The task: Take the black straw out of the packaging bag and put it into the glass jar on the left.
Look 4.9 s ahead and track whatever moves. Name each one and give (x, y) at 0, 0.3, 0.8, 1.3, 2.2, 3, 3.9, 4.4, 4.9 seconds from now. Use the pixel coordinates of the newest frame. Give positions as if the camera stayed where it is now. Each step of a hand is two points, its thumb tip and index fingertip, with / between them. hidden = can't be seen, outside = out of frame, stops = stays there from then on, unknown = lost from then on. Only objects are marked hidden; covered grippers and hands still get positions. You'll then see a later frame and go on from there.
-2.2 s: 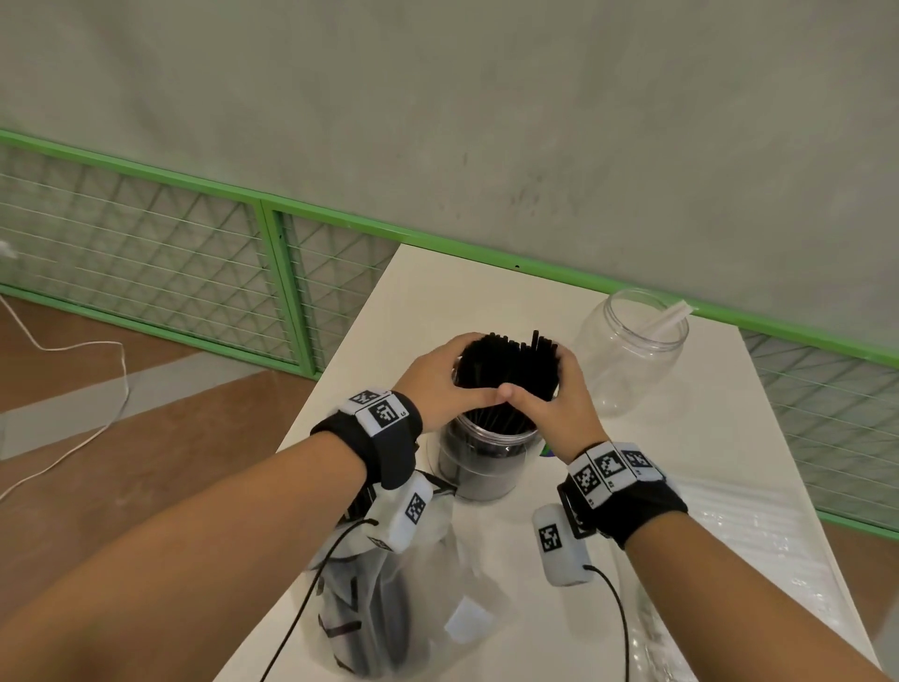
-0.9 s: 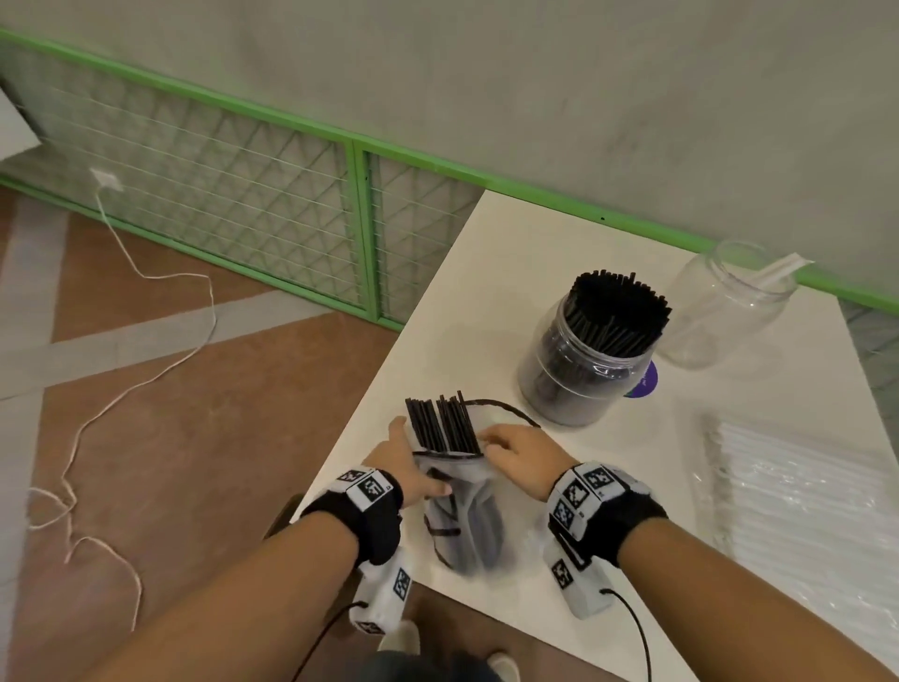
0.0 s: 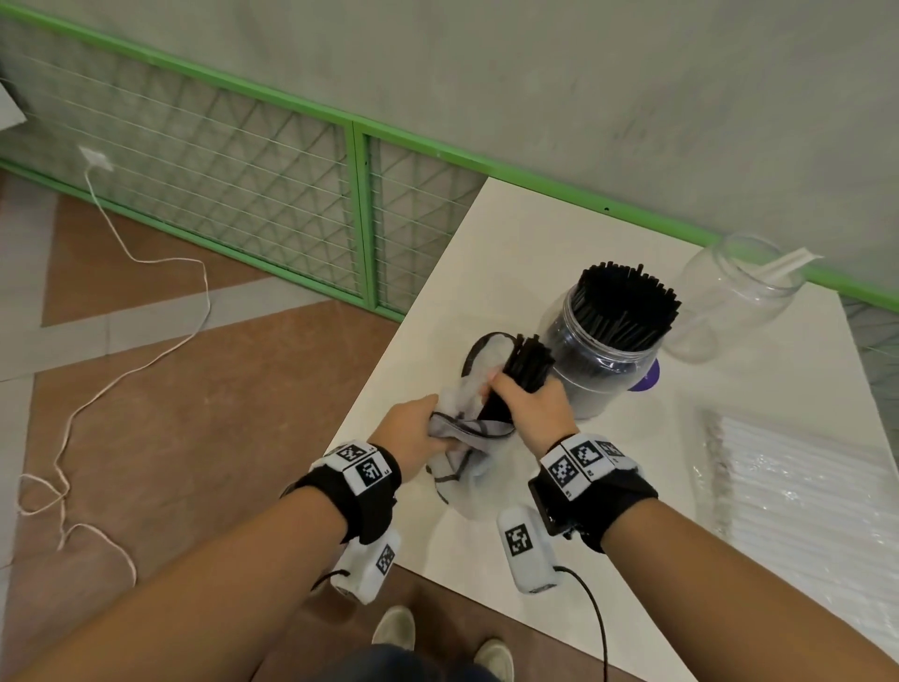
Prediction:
bunch of black straws: (511, 387) (550, 365) (517, 368) (731, 301) (731, 269) (686, 293) hidden hidden hidden
frosted bag with black trim: (471, 443) (474, 454) (463, 451) (484, 459) (507, 480) stops
left hand: (467, 442)/(451, 420) (448, 446)/(430, 424) (439, 440)/(424, 428) (459, 443)/(428, 370) (607, 356)/(623, 321) (594, 331)/(605, 318) (581, 341)/(583, 319) (604, 362)/(592, 283) (566, 348)/(559, 280)
right hand: (490, 370)/(489, 381) (529, 343)/(528, 353) (472, 393)/(480, 405) (638, 316)/(647, 345) (644, 274)/(656, 280) (691, 239)/(742, 208) (607, 317)/(598, 275) (622, 297)/(634, 256) (588, 304)/(596, 260)

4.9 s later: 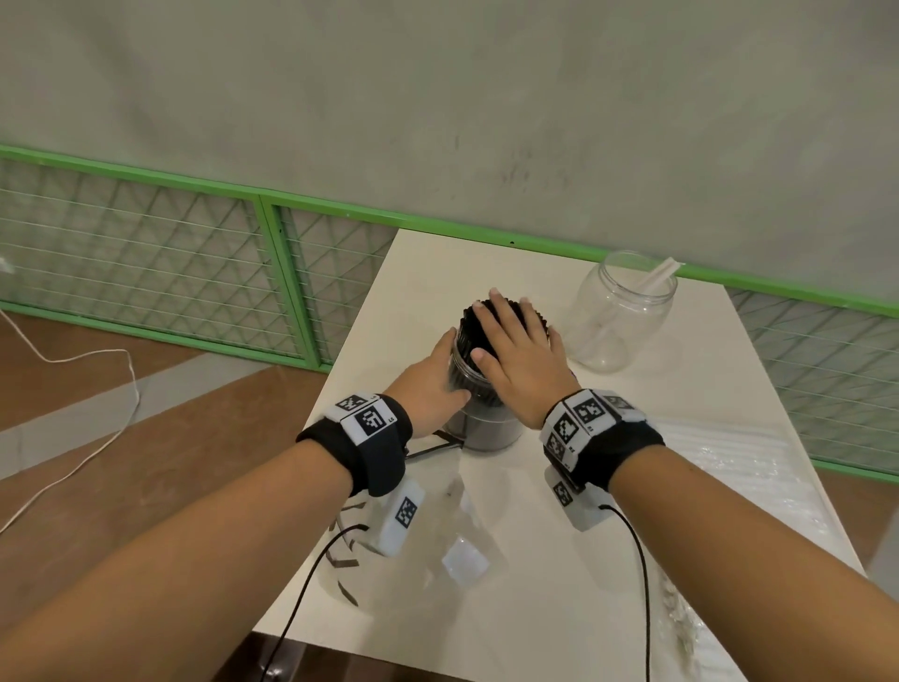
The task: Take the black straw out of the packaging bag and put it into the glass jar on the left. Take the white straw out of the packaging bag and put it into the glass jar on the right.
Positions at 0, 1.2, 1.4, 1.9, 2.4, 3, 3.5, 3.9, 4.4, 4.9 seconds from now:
clear glass jar: (618, 312) hidden hidden hidden (656, 398) stops
clear plastic bag of white straws: (744, 499) (744, 499) (744, 499) (744, 499) (750, 544) (755, 590) (760, 619) (746, 593) (719, 471) (721, 440)

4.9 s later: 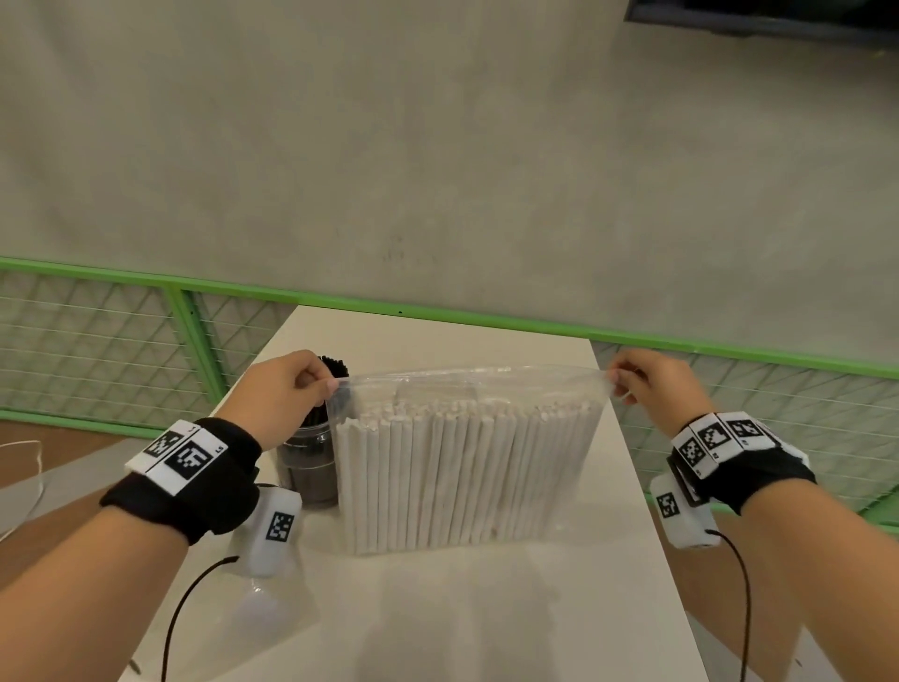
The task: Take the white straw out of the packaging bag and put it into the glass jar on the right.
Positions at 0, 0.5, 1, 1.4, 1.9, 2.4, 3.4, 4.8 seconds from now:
clear plastic bag of white straws: (464, 461) (479, 451) (462, 458) (469, 468) (480, 470) (466, 484) (487, 446) (465, 442)
left hand: (333, 380)/(331, 389) (418, 402)/(418, 385) (393, 416)/(420, 406) (420, 455)/(387, 479) (431, 479)/(429, 403) (414, 466)/(416, 408) (445, 422)/(428, 386) (420, 424)/(403, 379)
right hand: (618, 372)/(611, 380) (619, 365)/(613, 368) (564, 436)/(543, 403) (548, 448)/(559, 450) (560, 462)/(558, 394) (549, 479)/(540, 435) (571, 386)/(573, 391) (596, 395)/(594, 405)

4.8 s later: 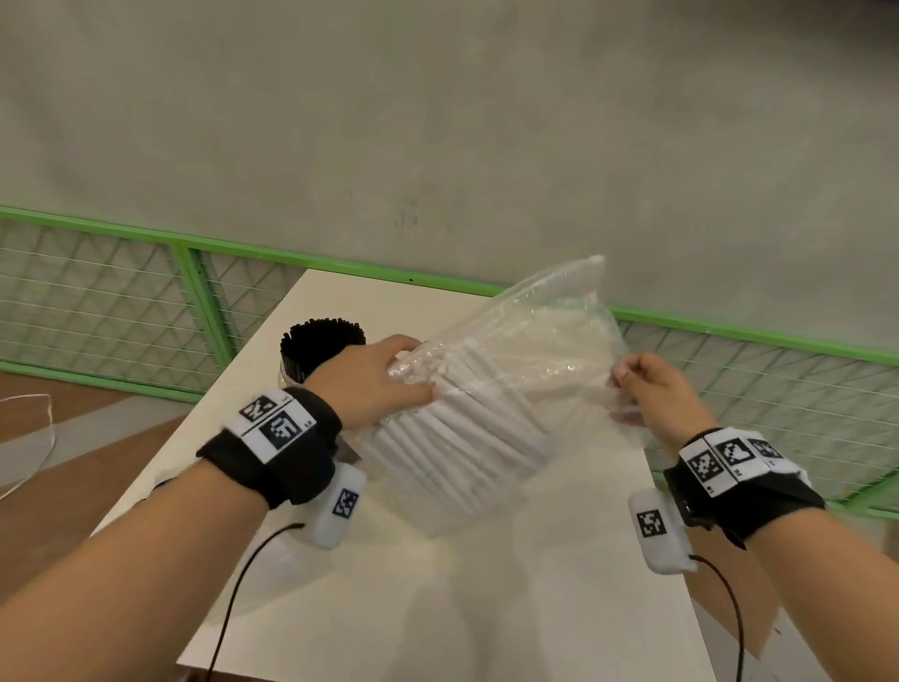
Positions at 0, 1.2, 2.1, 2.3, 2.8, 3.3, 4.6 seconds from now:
clear plastic bag of white straws: (485, 408) (459, 479) (463, 483) (465, 481) (466, 471) (457, 473) (461, 482)
left hand: (443, 387)/(424, 342) (449, 449)/(453, 428) (442, 488)/(429, 399) (445, 481)/(441, 406) (443, 407)/(455, 425) (409, 407)/(410, 433) (396, 431)/(394, 444)
right hand: (617, 367)/(615, 377) (523, 410)/(535, 435) (501, 450)/(526, 417) (494, 472)/(512, 392) (468, 502)/(484, 404) (485, 508)/(485, 411) (488, 496)/(496, 460)

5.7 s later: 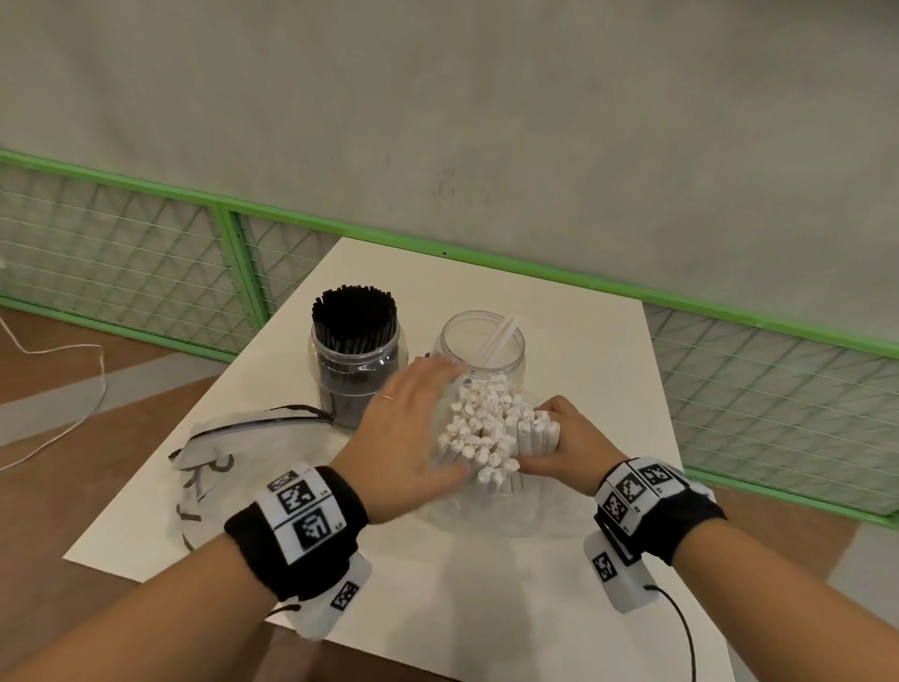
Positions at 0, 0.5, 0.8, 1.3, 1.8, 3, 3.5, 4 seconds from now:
clear plastic bag of white straws: (489, 464) (482, 460) (468, 463) (475, 461) (473, 469) (482, 452) (474, 456) (472, 455)
bunch of white straws: hidden (536, 413) (528, 428) (555, 408) (553, 403) (630, 264) (526, 291) (481, 330)
left hand: (471, 456)/(462, 365) (487, 427)/(488, 368) (480, 434)/(477, 359) (489, 412)/(491, 386) (497, 413)/(492, 409) (483, 411)/(474, 406) (482, 417)/(472, 415) (482, 422)/(473, 420)
right hand: (506, 469)/(518, 441) (500, 440)/(505, 399) (493, 457)/(509, 423) (515, 426)/(522, 420) (511, 423)/(521, 413) (556, 298)/(568, 288) (485, 310)/(506, 312) (469, 321)/(509, 276)

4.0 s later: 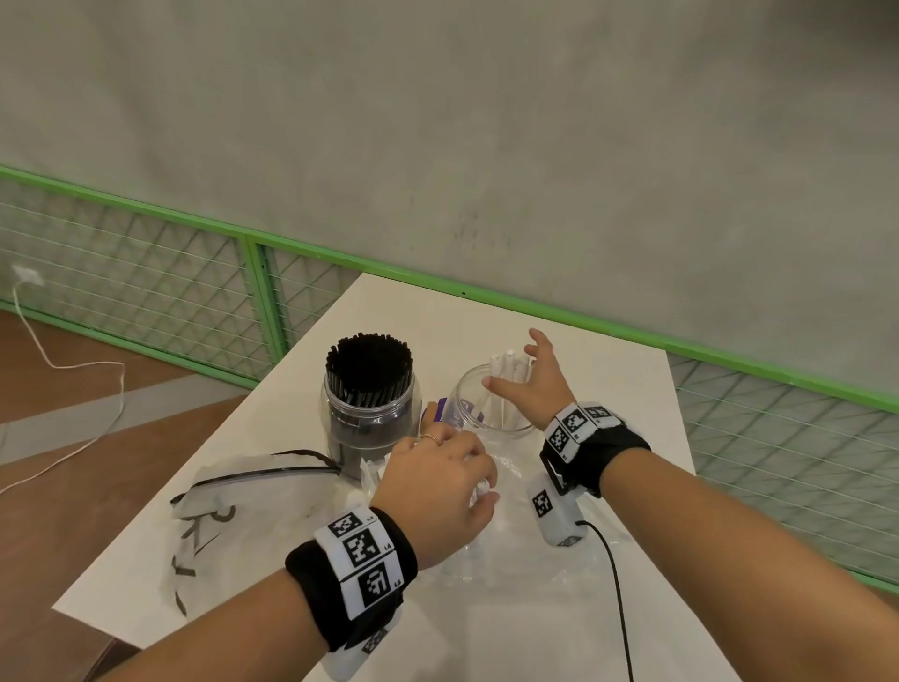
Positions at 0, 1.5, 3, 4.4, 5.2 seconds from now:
clear plastic bag of white straws: (485, 534) (492, 530) (451, 535) (464, 536) (462, 532)
bunch of white straws: hidden hidden (538, 455) (541, 324) (507, 388)
left hand: (497, 498)/(486, 492) (496, 484)/(493, 462) (460, 493)/(455, 465) (472, 494)/(469, 465) (472, 490)/(471, 461)
right hand: (487, 377)/(530, 331) (541, 437)/(517, 418) (507, 466)/(524, 457) (499, 328)/(505, 332) (489, 376)/(504, 355)

